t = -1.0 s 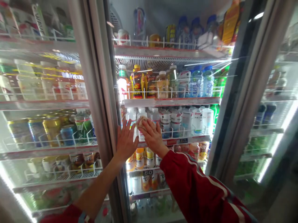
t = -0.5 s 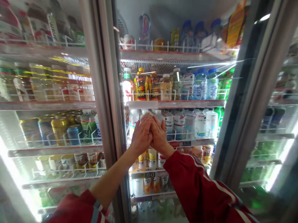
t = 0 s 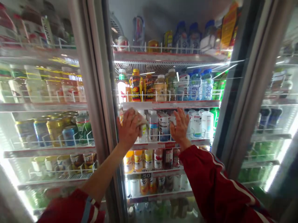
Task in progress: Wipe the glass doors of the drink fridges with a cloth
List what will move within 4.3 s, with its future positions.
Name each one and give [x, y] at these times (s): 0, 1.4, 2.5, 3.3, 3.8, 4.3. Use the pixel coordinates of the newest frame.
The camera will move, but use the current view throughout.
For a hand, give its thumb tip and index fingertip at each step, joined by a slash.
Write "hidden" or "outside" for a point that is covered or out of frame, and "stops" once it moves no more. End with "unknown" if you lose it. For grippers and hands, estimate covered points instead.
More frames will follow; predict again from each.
crumpled beige cloth: [137, 121] [127, 133] [130, 116] [145, 115] [144, 106] [143, 114]
left hand: [138, 126]/[139, 115] [131, 139]/[132, 130] [132, 123]/[133, 113] [143, 121]/[147, 112] [146, 116]/[149, 106] [145, 124]/[141, 110]
right hand: [172, 122]/[175, 111] [175, 123]/[172, 115] [175, 123]/[172, 116] [175, 123]/[172, 116] [176, 122]/[173, 116] [145, 123]/[141, 114]

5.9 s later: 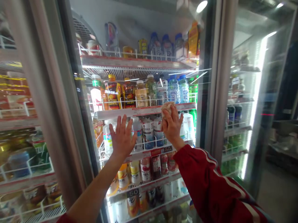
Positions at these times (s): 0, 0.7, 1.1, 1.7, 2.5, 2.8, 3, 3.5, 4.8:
crumpled beige cloth: [168, 110] [164, 111] [165, 110] [179, 108] [175, 111] [184, 107] [163, 112] [156, 114] [146, 129]
left hand: [136, 131]/[134, 119] [146, 126]/[146, 113] [150, 125]/[151, 112] [165, 122]/[167, 110] [165, 122]/[167, 111] [153, 123]/[153, 111] [153, 124]/[153, 112] [133, 132]/[132, 120] [146, 137]/[144, 128]
right hand: [163, 120]/[162, 111] [163, 120]/[160, 112] [164, 120]/[160, 113] [177, 117]/[176, 109] [176, 120]/[173, 112] [180, 116]/[180, 106] [164, 122]/[161, 114] [155, 125]/[151, 117] [148, 139]/[149, 124]

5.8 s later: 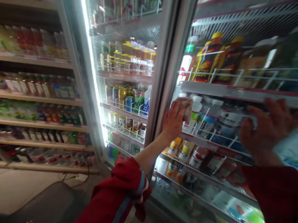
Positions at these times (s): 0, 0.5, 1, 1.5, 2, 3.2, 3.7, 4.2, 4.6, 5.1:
crumpled beige cloth: [185, 108] [184, 115] [180, 127] [207, 119] [243, 130] [265, 162] [271, 163] [236, 147] [240, 133] [285, 145]
left hand: [180, 118]/[184, 110] [180, 123]/[187, 116] [177, 134]/[175, 122] [174, 139]/[175, 127] [191, 145]/[195, 132] [217, 166]/[218, 150] [212, 174]/[210, 157] [183, 174]/[183, 155] [173, 174]/[175, 155] [201, 164]/[208, 151]

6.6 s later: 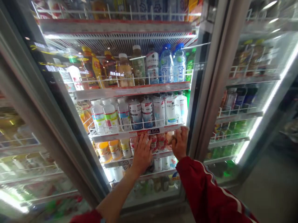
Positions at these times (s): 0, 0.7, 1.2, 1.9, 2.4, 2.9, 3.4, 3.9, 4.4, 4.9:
crumpled beige cloth: [179, 134] [136, 135] [115, 140] [86, 133] [78, 132] [80, 126] [76, 122] [82, 114] [96, 107] [108, 105]
left hand: [149, 150]/[152, 140] [124, 152]/[126, 142] [103, 152]/[100, 142] [83, 160]/[74, 148] [80, 159]/[70, 147] [81, 153]/[71, 141] [80, 146]/[71, 133] [85, 138]/[76, 125] [93, 131]/[86, 117] [103, 125]/[100, 113]
right hand: [175, 137]/[176, 128] [138, 139]/[133, 132] [113, 145]/[106, 139] [83, 141]/[74, 136] [77, 137]/[69, 133] [76, 131]/[69, 127] [72, 123]/[65, 118] [81, 119]/[72, 114] [95, 113]/[87, 108] [108, 111]/[100, 105]

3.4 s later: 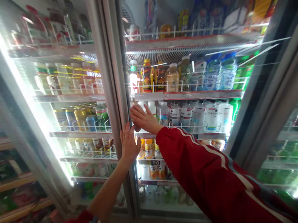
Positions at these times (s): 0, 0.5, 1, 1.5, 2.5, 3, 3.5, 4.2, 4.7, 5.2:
crumpled beige cloth: [137, 116] [143, 110] [154, 106] [165, 105] [191, 105] [206, 103] [218, 102] [220, 107] [219, 109] [225, 104]
left hand: [138, 137]/[134, 125] [142, 131]/[139, 119] [148, 126]/[147, 114] [157, 122]/[157, 111] [176, 118]/[177, 106] [186, 118]/[189, 107] [194, 119]/[198, 107] [198, 119]/[203, 107] [205, 119]/[211, 107] [205, 117]/[211, 106]
right hand: [135, 117]/[130, 112] [142, 115]/[136, 110] [153, 111]/[147, 106] [164, 111]/[158, 105] [188, 114]/[185, 107] [201, 112]/[199, 104] [212, 111]/[209, 102] [216, 114]/[213, 106] [216, 118]/[212, 109] [221, 112]/[219, 103]

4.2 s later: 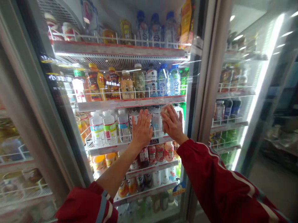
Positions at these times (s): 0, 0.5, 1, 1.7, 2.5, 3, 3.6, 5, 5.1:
crumpled beige cloth: [166, 113] [167, 116] [170, 111] [170, 101] [163, 90] [155, 89] [135, 88] [142, 88] [135, 90]
left hand: [150, 127]/[151, 115] [156, 127]/[158, 115] [156, 124]/[158, 113] [147, 118]/[148, 106] [127, 108]/[123, 93] [113, 105]/[106, 87] [113, 106]/[107, 88] stops
right hand: [165, 121]/[161, 114] [165, 124]/[161, 116] [168, 118]/[165, 110] [167, 109]/[164, 101] [159, 96]/[158, 85] [153, 94]/[153, 82] [136, 96]/[132, 84] [140, 95]/[138, 81] [134, 98]/[131, 85]

